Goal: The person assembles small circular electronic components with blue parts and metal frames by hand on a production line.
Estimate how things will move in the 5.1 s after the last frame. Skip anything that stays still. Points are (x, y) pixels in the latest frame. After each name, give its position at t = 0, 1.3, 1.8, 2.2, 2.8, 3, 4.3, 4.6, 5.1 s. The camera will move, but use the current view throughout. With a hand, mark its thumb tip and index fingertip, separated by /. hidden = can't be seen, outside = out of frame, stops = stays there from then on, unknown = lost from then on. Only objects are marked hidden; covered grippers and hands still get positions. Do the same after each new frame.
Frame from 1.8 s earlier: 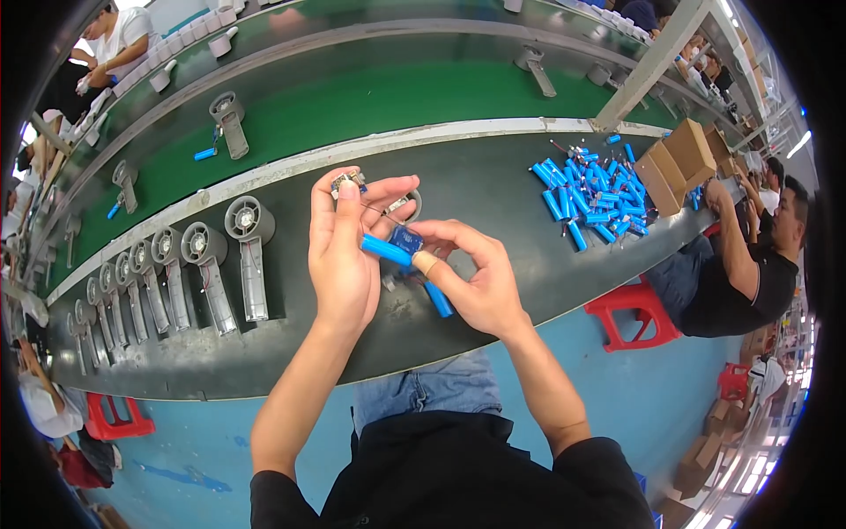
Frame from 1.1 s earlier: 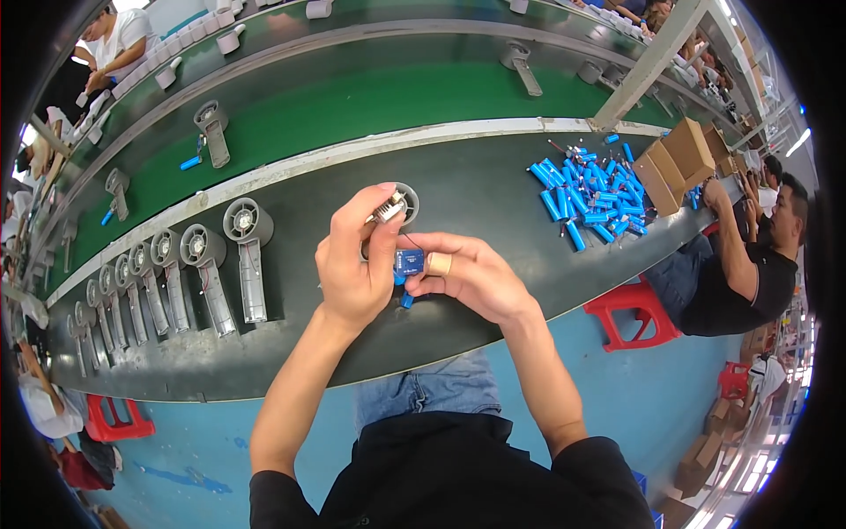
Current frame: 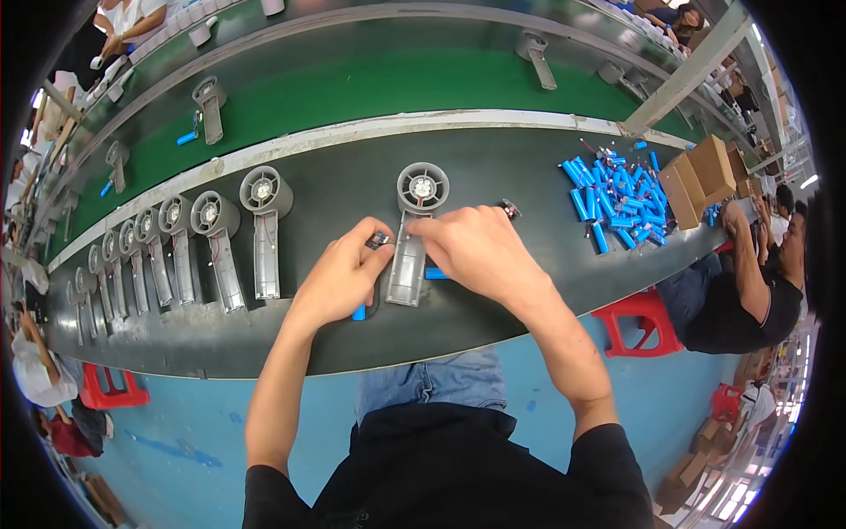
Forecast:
gray handheld fan housing: (415, 227) (428, 236) (430, 239) (428, 238) (433, 238) (432, 238) (435, 236) (431, 229) (389, 163)
blue battery with wired circuit board: (360, 308) (383, 258) (393, 271) (377, 258) (395, 274) (397, 272) (399, 279) (400, 267) (343, 192)
left hand: (388, 246)/(386, 242) (383, 230)/(390, 204) (388, 240)/(395, 227) (398, 244)/(402, 238) (402, 257)/(403, 227) (402, 257)/(403, 229) (400, 254)/(411, 231) (393, 242)/(404, 218) (362, 194)/(366, 174)
right hand: (433, 238)/(427, 232) (422, 240)/(425, 232) (423, 241)/(427, 234) (417, 244)/(419, 230) (423, 242)/(425, 232) (424, 241)/(423, 233) (438, 260)/(450, 248) (440, 254)/(451, 250) (423, 208)/(432, 203)

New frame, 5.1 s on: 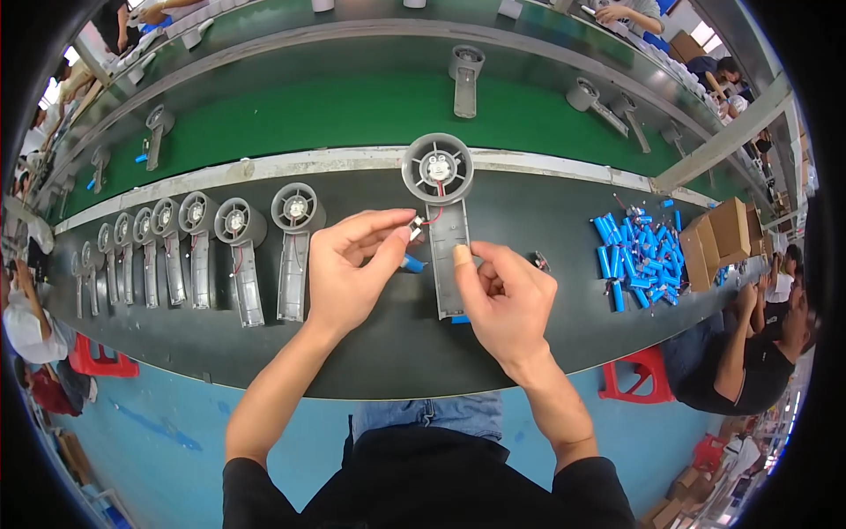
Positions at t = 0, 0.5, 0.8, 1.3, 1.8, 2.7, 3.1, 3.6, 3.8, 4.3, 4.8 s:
gray handheld fan housing: (446, 220) (441, 256) (449, 241) (361, 117) (334, 97) (295, 122) stops
gray handheld fan housing: (296, 245) (296, 245) (296, 245) (296, 245) (296, 245) (439, 250) stops
blue battery with wired circuit board: (411, 263) (419, 260) (425, 258) (332, 156) (310, 148) (275, 136) stops
blue battery with wired circuit board: (463, 319) (463, 319) (463, 319) (463, 319) (463, 319) (564, 282) (496, 308) (486, 284) (491, 310) (485, 325) (499, 320)
blue battery with wired circuit board: (535, 263) (535, 263) (535, 263) (535, 263) (535, 263) (573, 277) (483, 298) (451, 286) (441, 274) (428, 283) (441, 293)
left hand: (402, 233)/(409, 212) (417, 264)/(423, 255) (435, 272)/(431, 243) (346, 119)/(351, 116) (344, 43)/(332, 41) (448, 247)/(449, 188) (515, 269)/(515, 234) (473, 245)/(467, 226) (453, 231)/(449, 216) (453, 232)/(448, 214) (468, 236)/(456, 226)
right hand: (460, 255)/(470, 250) (460, 288)/(473, 283) (472, 278)/(485, 271) (387, 145)/(398, 147) (402, 107)/(413, 115) (577, 270)/(589, 235) (530, 294)/(520, 226) (469, 295)/(467, 281) (473, 290)/(466, 287) (471, 293)/(462, 256) (477, 296)/(483, 281)

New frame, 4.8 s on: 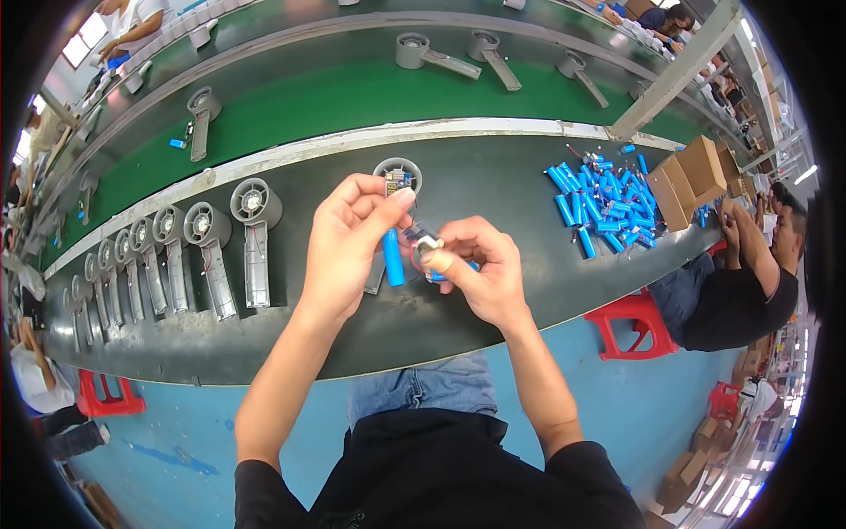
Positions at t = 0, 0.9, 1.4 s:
blue battery with wired circuit board: (449, 271) (458, 254) (522, 228)
blue battery with wired circuit board: (393, 257) (413, 277) (342, 222)
left hand: (405, 194)/(395, 188) (435, 291)/(440, 259) (343, 219)/(341, 215)
right hand: (427, 253)/(432, 238) (451, 209)/(434, 236) (439, 218)/(437, 201)

